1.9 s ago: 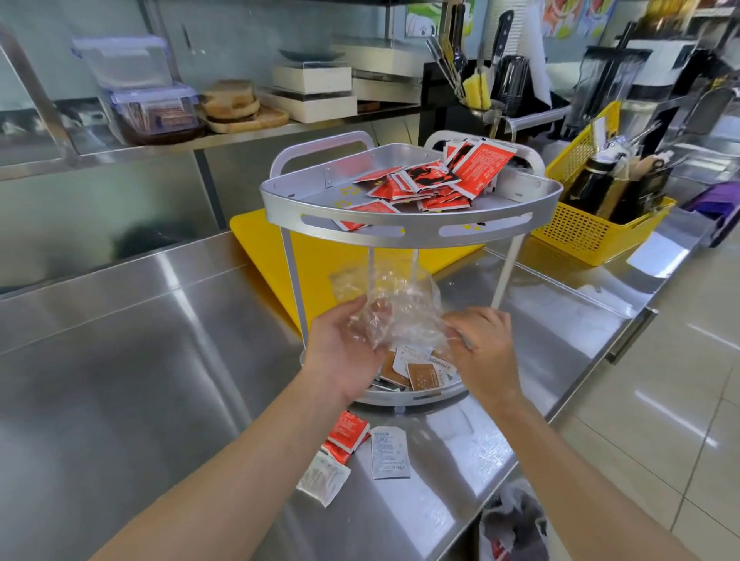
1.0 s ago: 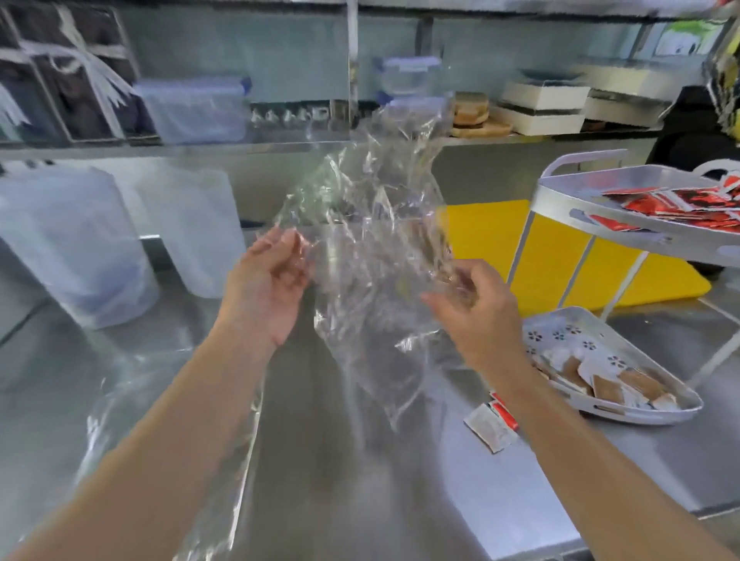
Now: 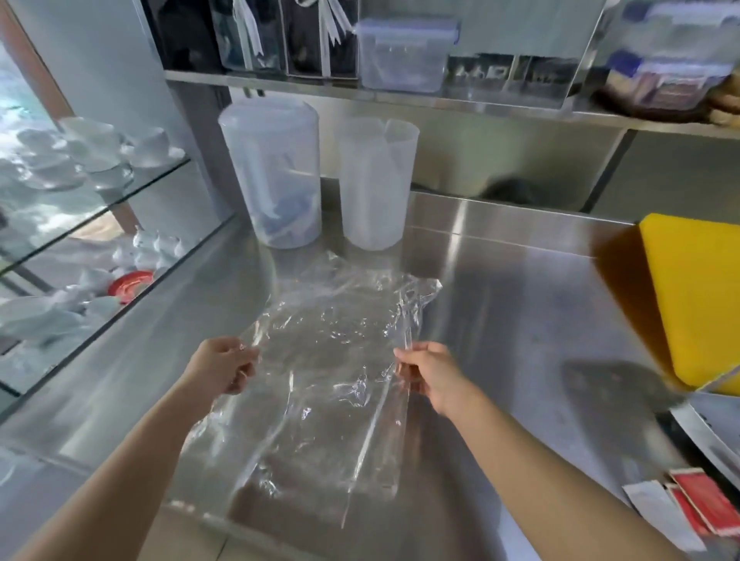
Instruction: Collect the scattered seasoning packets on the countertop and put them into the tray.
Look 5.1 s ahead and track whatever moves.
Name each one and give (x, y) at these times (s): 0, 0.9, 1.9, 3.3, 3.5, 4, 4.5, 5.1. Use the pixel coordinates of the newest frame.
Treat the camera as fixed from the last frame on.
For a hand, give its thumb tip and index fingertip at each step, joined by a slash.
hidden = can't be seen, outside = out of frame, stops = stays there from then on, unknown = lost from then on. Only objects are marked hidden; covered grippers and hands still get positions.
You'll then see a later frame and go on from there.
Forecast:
crinkled clear plastic bag: (330, 376) (396, 346) (396, 346) (396, 346) (396, 346) (396, 346) hidden hidden
red seasoning packets: (702, 502) (702, 502) (702, 502) (679, 514) (674, 508) outside outside outside
white seasoning packet: (661, 514) hidden (681, 516) outside stops
left hand: (257, 354)/(251, 360) (544, 401)/(530, 359) (682, 498)/(691, 501) (694, 517)/(678, 482) (698, 510)/(681, 481) outside outside outside
right hand: (389, 353)/(405, 349) (577, 415)/(607, 391) outside (687, 531)/(705, 500) (666, 537)/(701, 511) outside outside outside

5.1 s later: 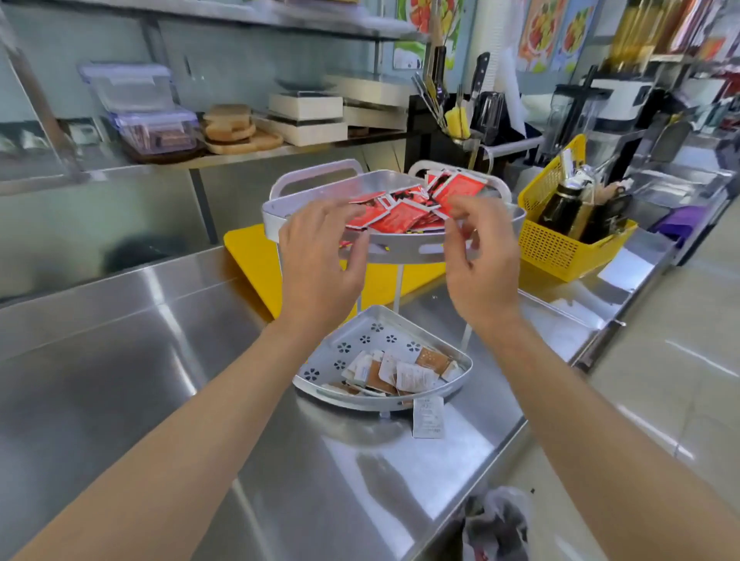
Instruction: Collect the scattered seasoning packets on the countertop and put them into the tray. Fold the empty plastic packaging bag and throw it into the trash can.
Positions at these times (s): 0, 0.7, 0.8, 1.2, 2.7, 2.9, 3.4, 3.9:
white seasoning packet: (428, 416) (426, 416) (426, 416) (402, 366) hidden hidden hidden (389, 372)
left hand: (364, 230)/(363, 210) (413, 419)/(408, 423) (415, 418)/(417, 425) (391, 373)/(391, 366) outside outside outside outside
right hand: (450, 216)/(448, 201) (430, 412)/(436, 423) (429, 411)/(428, 418) (405, 353)/(405, 359) outside outside outside (107, 486)/(107, 484)

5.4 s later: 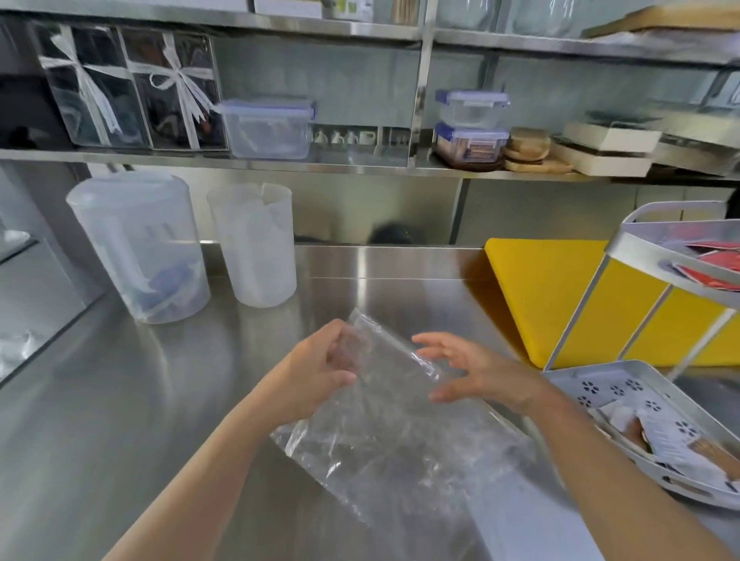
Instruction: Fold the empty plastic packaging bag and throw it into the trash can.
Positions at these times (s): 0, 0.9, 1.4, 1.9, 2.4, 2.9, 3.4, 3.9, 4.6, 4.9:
crinkled clear plastic bag: (399, 434) (414, 369) (416, 375) (434, 403) (418, 462) (441, 417) (442, 371) (460, 392) (485, 420) (486, 470)
flat clear plastic bag: (393, 440) (415, 375) (417, 381) (432, 409) (421, 468) (443, 422) (447, 376) (466, 397) (488, 425) (485, 473)
left hand: (354, 375)/(362, 346) (321, 325)/(381, 353) (372, 385)/(370, 382) (388, 401)/(397, 376) (372, 402)/(395, 425) (397, 343)/(399, 302) (440, 377)/(362, 318) (451, 386)/(451, 389) (448, 402)/(459, 393) (443, 382)/(440, 411)
right hand: (419, 398)/(407, 349) (448, 372)/(456, 366) (463, 395)/(458, 381) (483, 407)/(471, 377) (499, 391)/(481, 388) (457, 396)/(467, 390) (468, 388)/(465, 363) (495, 394)/(483, 372) (512, 406)/(515, 410) (537, 420)/(501, 435)

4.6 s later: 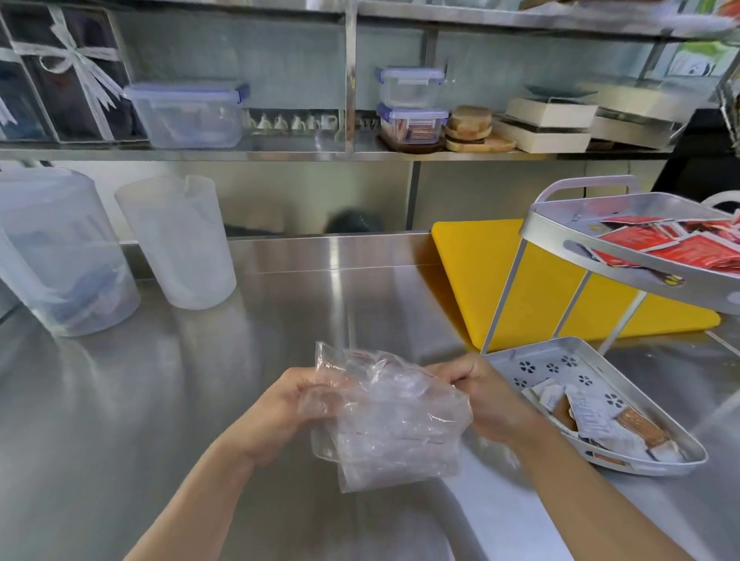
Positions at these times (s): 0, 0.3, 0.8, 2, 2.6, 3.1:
crinkled clear plastic bag: (391, 419) (395, 470) (389, 459) outside outside outside
flat clear plastic bag: (391, 425) (392, 474) (386, 463) outside outside outside
left hand: (349, 405)/(362, 394) (352, 382)/(354, 411) (396, 464)/(374, 416) outside/(568, 517) outside outside
right hand: (427, 400)/(420, 406) (450, 413)/(412, 432) (435, 383)/(414, 372) outside/(686, 560) outside outside

